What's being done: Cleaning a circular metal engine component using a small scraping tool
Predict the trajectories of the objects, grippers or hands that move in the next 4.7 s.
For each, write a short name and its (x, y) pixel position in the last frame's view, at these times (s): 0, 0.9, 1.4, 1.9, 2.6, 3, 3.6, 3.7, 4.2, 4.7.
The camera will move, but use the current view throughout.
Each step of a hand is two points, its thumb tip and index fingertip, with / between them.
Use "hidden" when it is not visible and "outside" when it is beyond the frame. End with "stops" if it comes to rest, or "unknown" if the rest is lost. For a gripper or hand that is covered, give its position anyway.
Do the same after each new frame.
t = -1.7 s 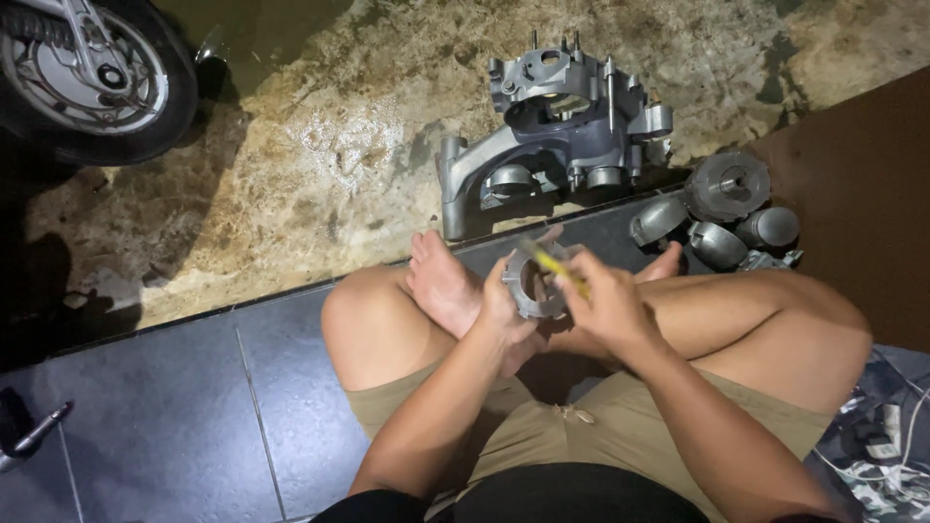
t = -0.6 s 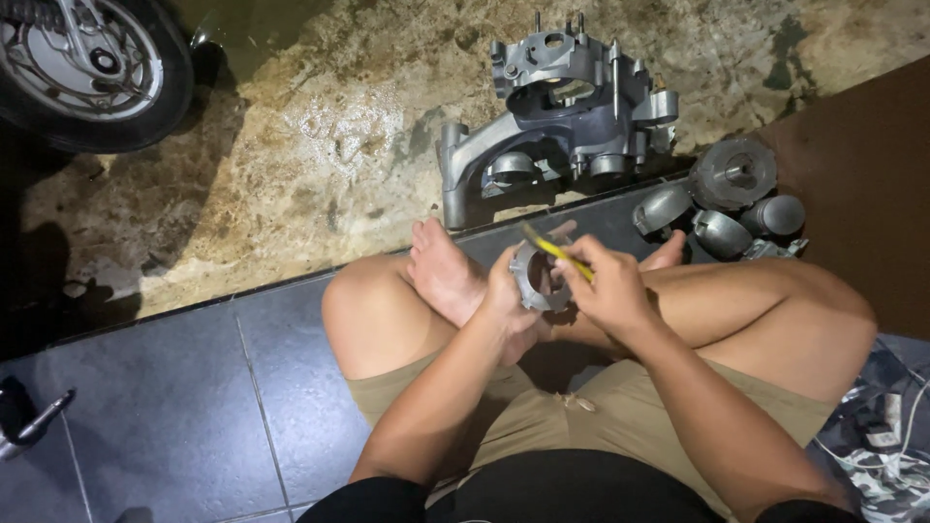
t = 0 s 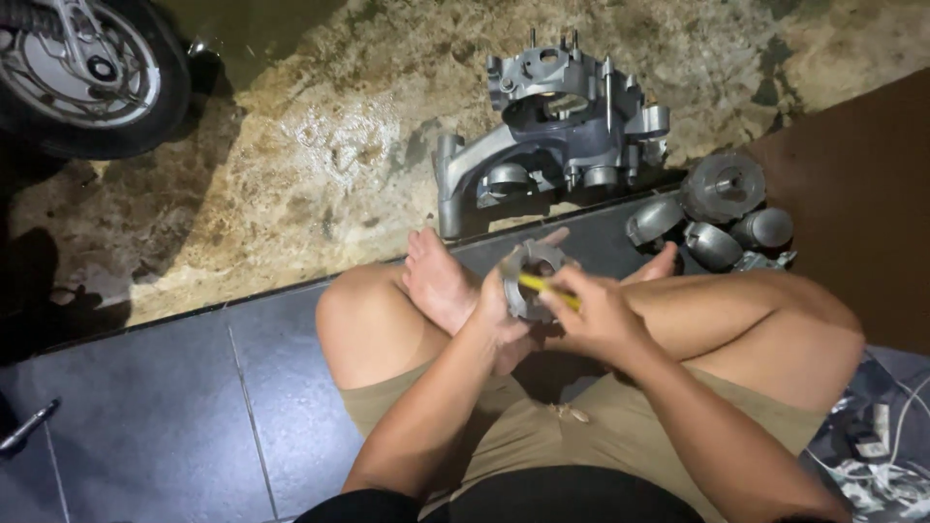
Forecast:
small yellow-handled wire brush: (542, 288) (545, 288) (542, 287) (562, 263) (564, 270) (561, 269) (565, 272) (563, 268) (565, 274) (563, 279)
left hand: (526, 242)/(567, 228) (532, 244)/(574, 235) (532, 246)/(573, 245) (534, 254)/(558, 266) (535, 246)/(576, 249) (539, 247)/(578, 245) (538, 252)/(574, 243) (540, 257)/(576, 247) (537, 258)/(571, 243) (534, 252)/(568, 236)
right hand: (546, 299)/(547, 288) (552, 306)/(553, 297) (547, 300)/(547, 292) (567, 276)/(570, 269) (571, 280)/(575, 273) (569, 278)/(571, 271) (573, 283)/(577, 279) (572, 277)/(576, 272) (574, 284)/(576, 276) (572, 288)/(572, 279)

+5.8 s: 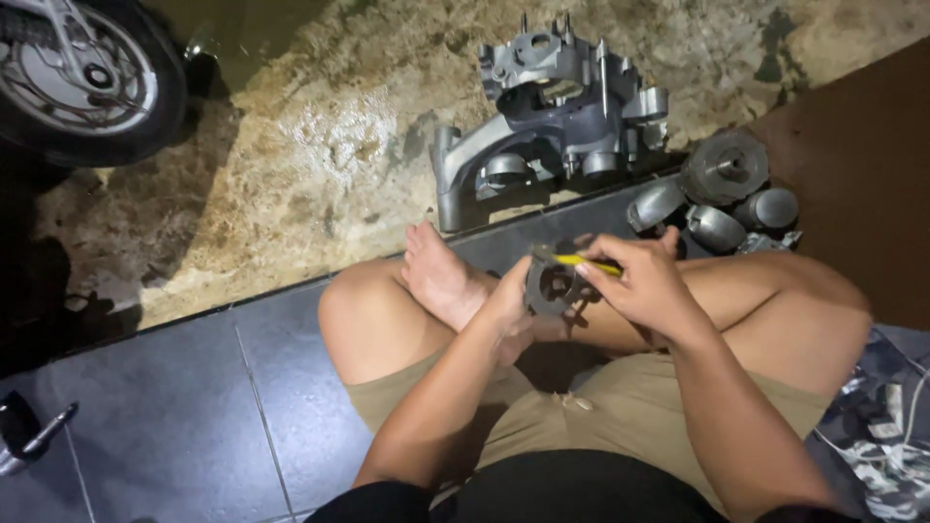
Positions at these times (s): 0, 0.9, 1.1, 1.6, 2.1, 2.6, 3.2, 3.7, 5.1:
notched circular metal engine component: (554, 283) (547, 262) (546, 265) (548, 265) (545, 265) (544, 259) (545, 268) (542, 262) (551, 263)
small yellow-handled wire brush: (578, 261) (607, 239) (568, 249) (567, 248) (564, 265) (564, 261) (571, 249) (557, 259) (557, 257)
left hand: (549, 252)/(573, 262) (521, 236)/(564, 239) (510, 236)/(560, 220) (531, 240)/(564, 221) (528, 237)/(561, 217) (518, 229)/(556, 235) (512, 233)/(561, 212) (508, 222)/(556, 227) (530, 238)/(559, 217)
right hand: (585, 268)/(587, 266) (609, 249)/(607, 236) (579, 266)/(570, 247) (578, 263)/(574, 251) (571, 273)/(563, 264) (571, 269)/(563, 258) (582, 261)/(572, 247) (569, 274)/(557, 257) (560, 262)/(551, 252)

